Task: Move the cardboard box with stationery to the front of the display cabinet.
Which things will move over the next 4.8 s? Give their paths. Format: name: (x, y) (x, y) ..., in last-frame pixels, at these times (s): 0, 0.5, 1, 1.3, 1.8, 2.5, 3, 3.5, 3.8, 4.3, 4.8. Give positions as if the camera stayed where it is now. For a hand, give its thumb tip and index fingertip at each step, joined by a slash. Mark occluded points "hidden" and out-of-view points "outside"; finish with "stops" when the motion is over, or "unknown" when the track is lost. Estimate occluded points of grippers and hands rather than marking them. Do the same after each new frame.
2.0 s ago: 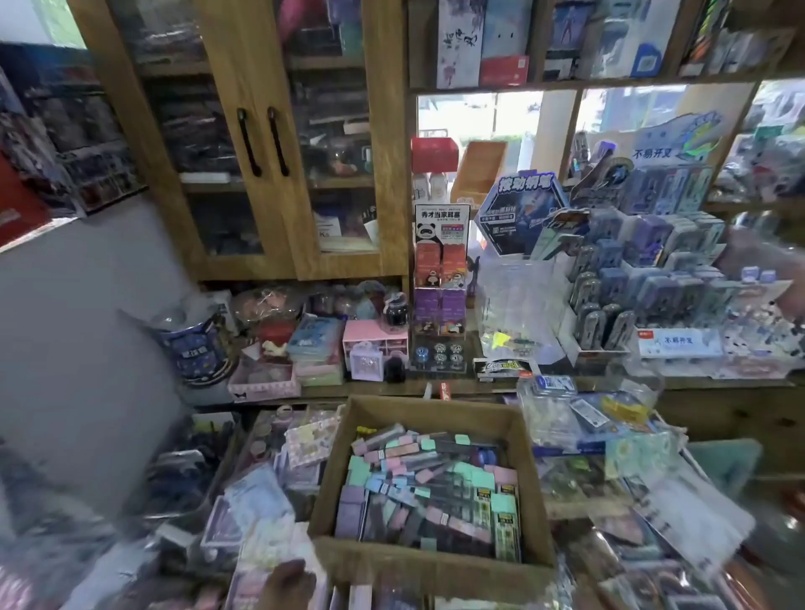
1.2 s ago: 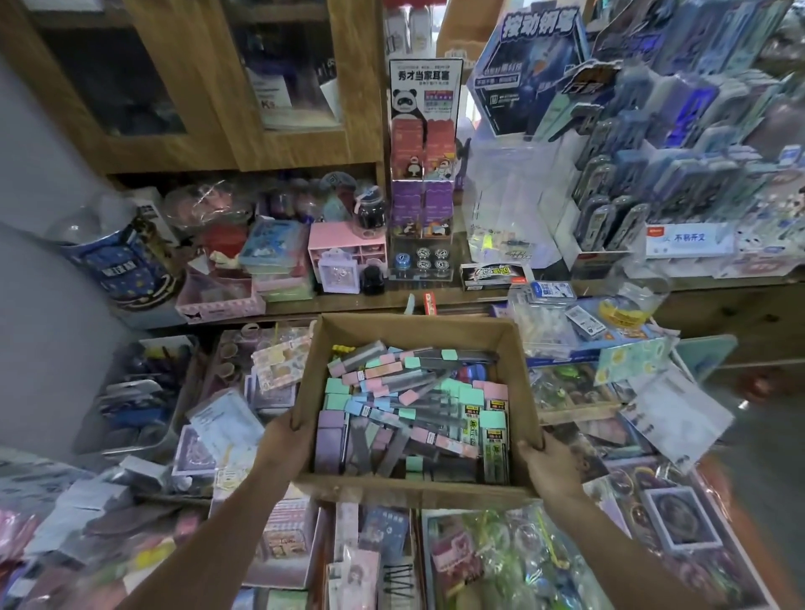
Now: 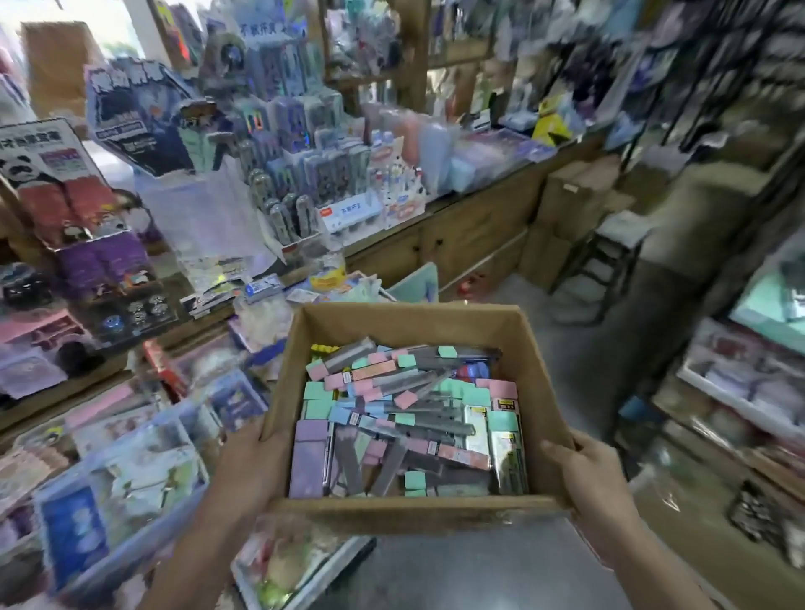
cardboard box of stationery: (413, 413) (594, 351) (613, 271) (623, 235) (637, 188) (637, 157) (632, 144) (606, 158) (597, 164) (589, 177) (593, 174)
left hand: (286, 433)/(292, 452) (528, 330)/(544, 334) (556, 234)/(569, 235) (581, 196)/(591, 195) (603, 155)/(606, 159) (611, 132)/(612, 134) (624, 134)/(626, 138) (600, 154)/(600, 154) (593, 158)/(591, 158) (589, 169)/(586, 164) (569, 159)/(568, 158)
right hand: (540, 448)/(531, 441) (742, 375)/(738, 366) (718, 277)/(715, 272) (713, 239)/(711, 234) (717, 177)/(717, 179) (699, 139)/(699, 142) (676, 122)/(675, 118) (644, 131)/(641, 130) (631, 138)/(628, 137) (619, 154)/(616, 155) (599, 145)/(601, 145)

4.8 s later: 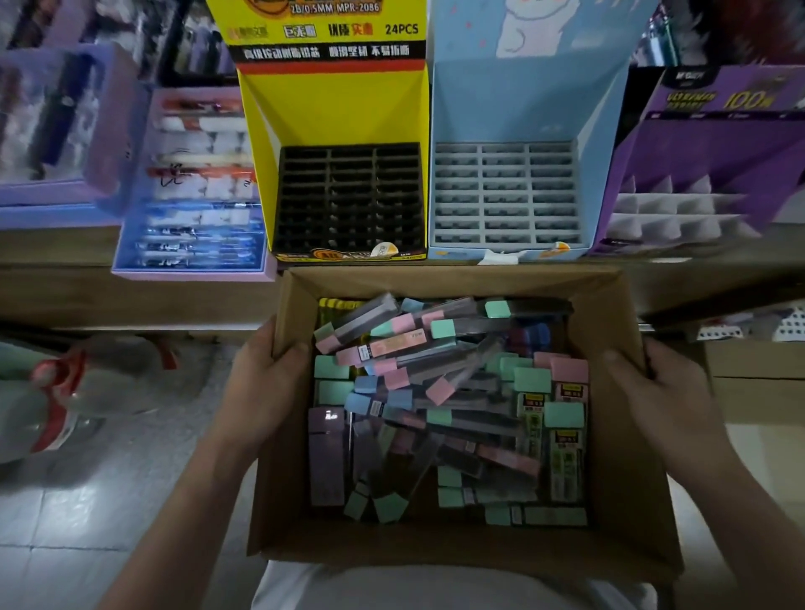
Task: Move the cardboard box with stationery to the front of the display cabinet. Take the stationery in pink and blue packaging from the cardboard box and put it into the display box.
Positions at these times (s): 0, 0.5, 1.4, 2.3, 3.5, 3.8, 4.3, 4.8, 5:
cardboard box of stationery: (453, 421) (452, 438) (455, 420) stops
pink pencil lead case: hidden hidden hidden hidden hidden hidden hidden (427, 307) (423, 336)
pink pencil lead case: hidden hidden hidden hidden hidden hidden hidden (404, 300) (403, 344)
left hand: (304, 345)/(314, 334) (302, 338)/(313, 344) (376, 354)/(372, 317) (416, 396)/(408, 354) (404, 387)/(407, 368) (411, 380)/(413, 362) (401, 338)/(397, 317) (447, 353)/(454, 328) (448, 342)/(458, 321)
right hand: (605, 353)/(600, 363) (606, 346)/(593, 368) (500, 365)/(496, 309) (444, 391)/(427, 324) (442, 393)/(433, 363) (436, 388)/(433, 364) (438, 363)/(434, 338) (436, 356)/(425, 336) (440, 348)/(408, 339)

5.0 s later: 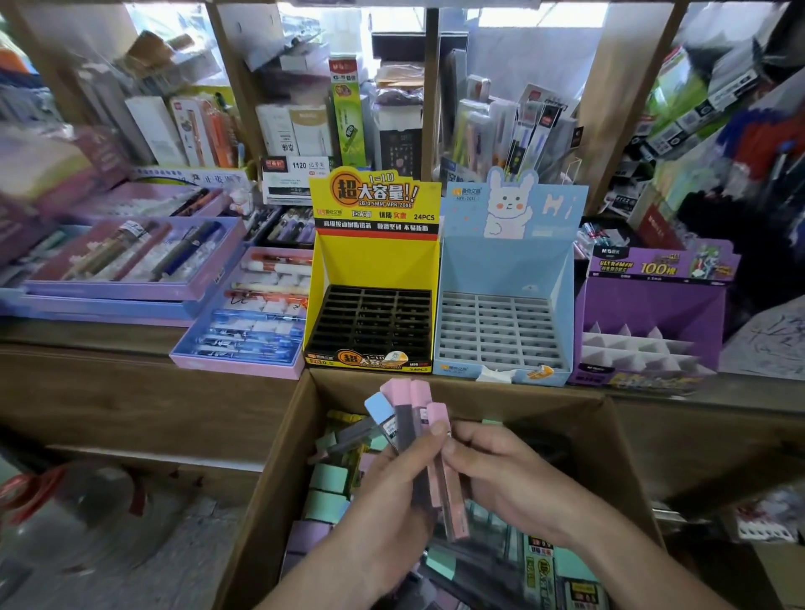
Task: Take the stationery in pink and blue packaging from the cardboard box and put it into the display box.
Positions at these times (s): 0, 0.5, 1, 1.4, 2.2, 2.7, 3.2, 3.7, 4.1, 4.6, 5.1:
pink pencil lead case: (447, 470) (462, 432) (481, 359) (489, 261) (455, 270) stops
pink pencil lead case: (424, 428) (412, 424) (393, 375) (389, 383) (399, 386) (405, 388) (404, 392) (404, 392) (407, 399) (422, 403) (421, 403)
pink pencil lead case: (405, 434) (387, 412) (371, 367) (373, 376) (381, 379) (383, 381) (381, 382) (382, 380) (386, 382) (403, 384) (402, 379)
blue pencil lead case: (391, 430) (370, 408) (355, 367) (357, 379) (366, 381) (367, 382) (365, 384) (366, 382) (370, 385) (381, 387) (379, 386)
left hand: (446, 429)/(457, 421) (428, 416)/(439, 407) (403, 367)/(412, 370) (402, 378)/(405, 378) (410, 386)/(412, 384) (415, 389)/(415, 385) (412, 388)/(414, 384) (409, 380)/(417, 383) (406, 380)/(418, 387) (422, 386)/(427, 387) (425, 383)/(434, 377)
right hand: (439, 440)/(409, 434) (458, 411)/(449, 437) (484, 353)/(481, 343) (493, 265)/(491, 255) (463, 271)/(460, 266) (469, 285)/(467, 277) (485, 301)/(483, 288) (486, 306)/(486, 294) (487, 307)/(486, 295) (470, 325)/(465, 315) (430, 386)/(426, 383)

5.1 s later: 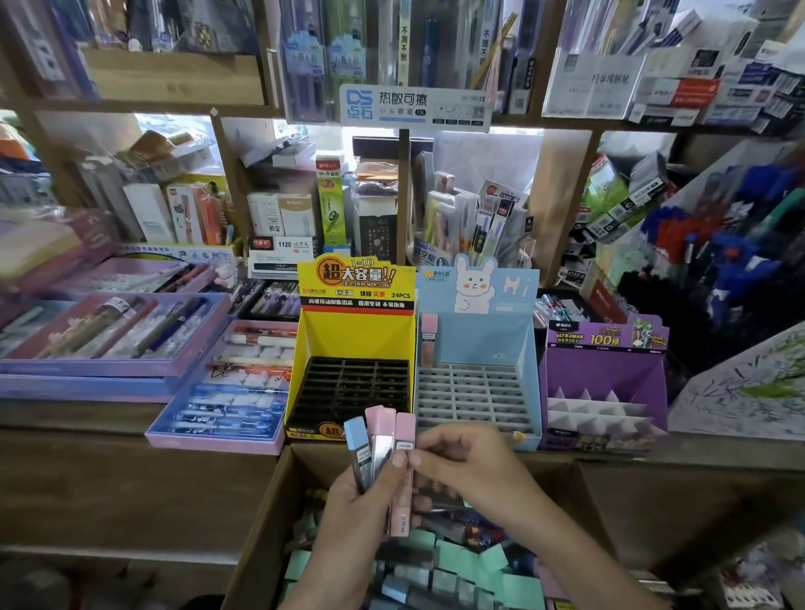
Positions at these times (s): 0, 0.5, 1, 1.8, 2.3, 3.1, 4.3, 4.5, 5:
pink pencil lead case: (402, 474) (467, 350) (446, 330) (445, 337) (444, 322) stops
pink pencil lead case: (384, 450) (373, 451) (373, 450) (383, 455) (394, 452) (451, 340) (430, 345) stops
pink pencil lead case: (372, 423) (363, 431) (361, 430) (368, 441) (379, 444) (367, 457) (372, 456) (376, 456) (387, 455)
blue pencil lead case: (361, 458) (351, 452) (343, 450) (347, 450) (350, 453) (340, 452) (342, 455) (343, 455) (349, 457)
left hand: (405, 454)/(414, 446) (397, 453)/(393, 465) (377, 444)/(390, 463) (381, 448)/(394, 449) (399, 457)/(397, 453) (377, 449)/(396, 455) (383, 456)/(398, 452) stops
right hand: (410, 456)/(406, 453) (476, 349)/(477, 344) (455, 332)/(452, 324) (455, 344)/(455, 342) (392, 402)/(404, 418) (464, 318)/(463, 316) (442, 330)/(436, 324) (439, 332)/(433, 327) (404, 390)/(398, 383)

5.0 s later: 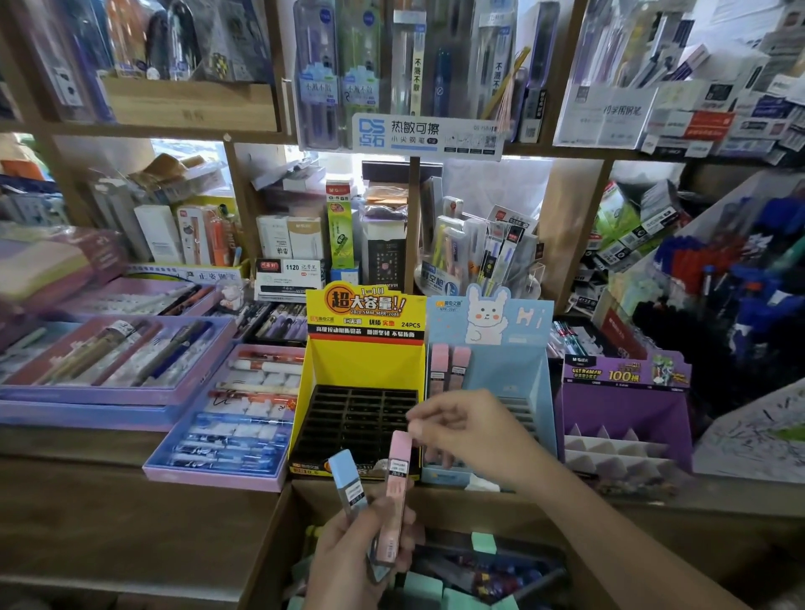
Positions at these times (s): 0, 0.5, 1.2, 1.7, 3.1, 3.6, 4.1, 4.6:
pink pencil lead case: (395, 494) (444, 419) (462, 376) stops
blue pencil lead case: (356, 499) (356, 502) (359, 505) (365, 506) (498, 381) (490, 379) (482, 378) (474, 376)
left hand: (393, 500)/(413, 496) (384, 495)/(402, 494) (379, 493)/(396, 495) (393, 498)/(407, 499) unknown
right hand: (414, 427)/(408, 420) (458, 391)/(460, 377) (472, 358)/(469, 350) (465, 367)/(455, 356) (511, 358)/(507, 352) unknown

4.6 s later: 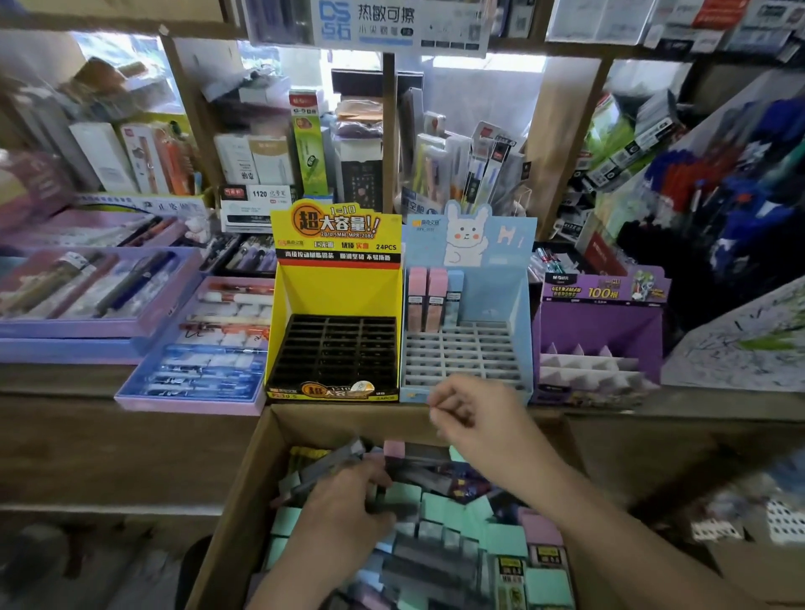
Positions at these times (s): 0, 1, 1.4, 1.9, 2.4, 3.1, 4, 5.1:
blue pencil lead case: hidden (400, 545) (402, 517) (422, 468) (432, 453) (423, 449) (453, 402) (473, 297)
bunch of green and blue lead cases: hidden hidden (408, 551) (414, 504) (424, 487) (397, 471) (374, 446) (377, 444)
left hand: (394, 508)/(394, 479) (389, 564)/(394, 527) (399, 522)/(397, 501) (415, 479)/(393, 453) (419, 522)/(429, 496) (403, 459)/(413, 436) (386, 452)/(398, 440) (391, 448)/(398, 422)
right hand: (435, 411)/(427, 409) (423, 598)/(417, 549) (419, 562)/(406, 515) (426, 490)/(418, 478) (421, 463)/(410, 452) (419, 454)/(393, 445) (448, 411)/(452, 400) (484, 300)/(474, 304)

